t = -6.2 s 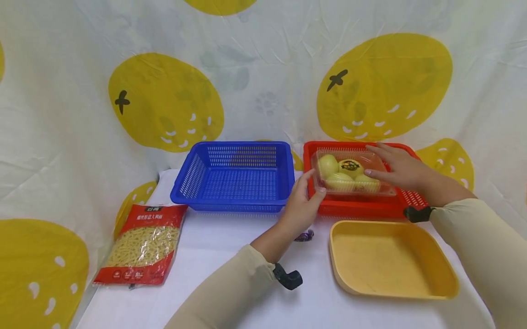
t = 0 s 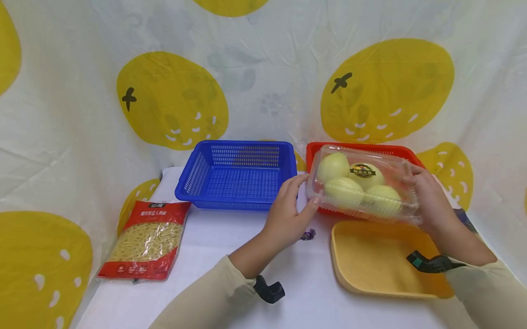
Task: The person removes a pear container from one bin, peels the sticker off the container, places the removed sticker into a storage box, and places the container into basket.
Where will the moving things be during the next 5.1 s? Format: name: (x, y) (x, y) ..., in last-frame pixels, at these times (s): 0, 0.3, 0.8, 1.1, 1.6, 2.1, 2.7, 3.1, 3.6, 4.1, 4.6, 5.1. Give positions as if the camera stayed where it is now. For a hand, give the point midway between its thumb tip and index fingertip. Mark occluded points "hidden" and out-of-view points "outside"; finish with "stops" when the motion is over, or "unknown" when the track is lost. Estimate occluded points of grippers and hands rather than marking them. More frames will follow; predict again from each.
clear plastic container of pears: (362, 185) (352, 191) (333, 201) (322, 207) (302, 214) (274, 225) (248, 245) (242, 251) stops
black and gold sticker: (362, 171) (351, 177) (331, 188) (320, 194) (299, 201) (272, 216) (245, 237) (238, 243) stops
left hand: (320, 186) (310, 189) (287, 199) (275, 204) (253, 215) (227, 230) (204, 239) (205, 244) (206, 243) (209, 248) stops

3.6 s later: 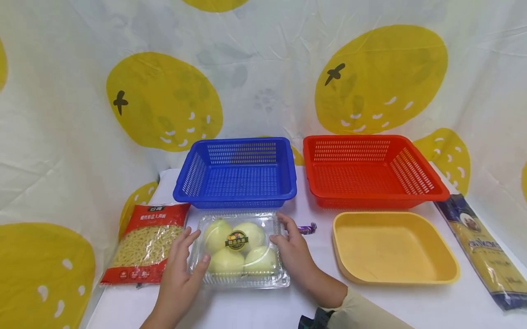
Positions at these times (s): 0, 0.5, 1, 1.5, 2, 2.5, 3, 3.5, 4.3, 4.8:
black and gold sticker: (236, 240) (238, 240) (238, 240) (238, 240) (235, 240) (234, 241) (233, 241) (233, 240) (251, 236) (276, 236)
right hand: (279, 226) (279, 225) (279, 220) (257, 230) (243, 242) (239, 241) (241, 236) (241, 235) (262, 230) (287, 232)

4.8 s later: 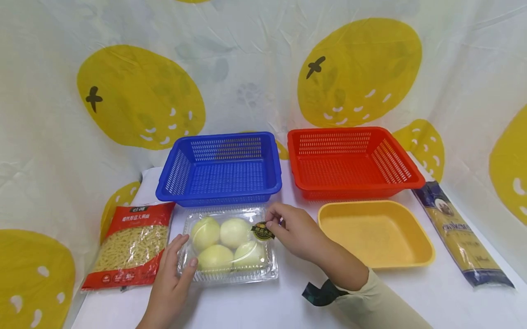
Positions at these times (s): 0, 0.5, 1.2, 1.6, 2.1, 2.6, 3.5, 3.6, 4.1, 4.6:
black and gold sticker: (263, 231) (293, 235) (324, 228) (345, 231) (350, 237) stops
right hand: (273, 226) (303, 229) (333, 222) (353, 226) (359, 234) (356, 233) (280, 233) (277, 232) (269, 223) (264, 219)

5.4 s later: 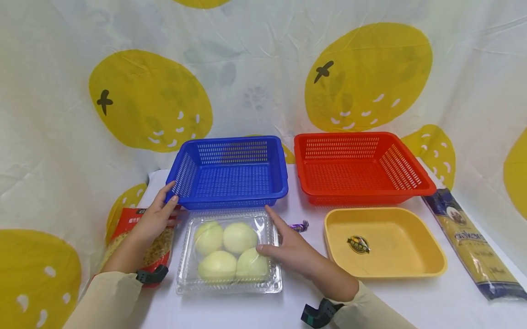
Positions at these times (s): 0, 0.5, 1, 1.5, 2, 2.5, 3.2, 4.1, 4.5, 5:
clear plastic container of pears: (231, 252) (231, 253) (231, 251) (234, 243) (234, 223) (237, 191) (236, 168) (235, 167) (233, 170) (229, 169)
right hand: (266, 226) (267, 228) (271, 226) (275, 213) (278, 192) (281, 165) (276, 145) (266, 145) (261, 149) (257, 148)

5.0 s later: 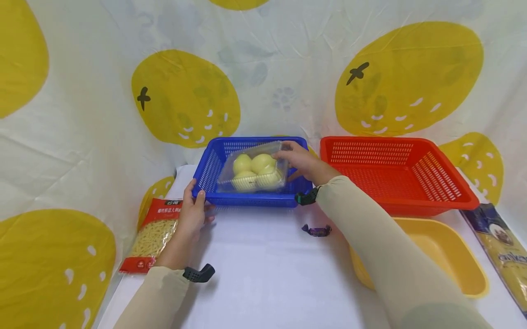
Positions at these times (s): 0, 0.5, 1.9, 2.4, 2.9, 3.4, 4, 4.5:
clear plastic container of pears: (254, 168) (248, 167) (243, 166) (244, 168) stops

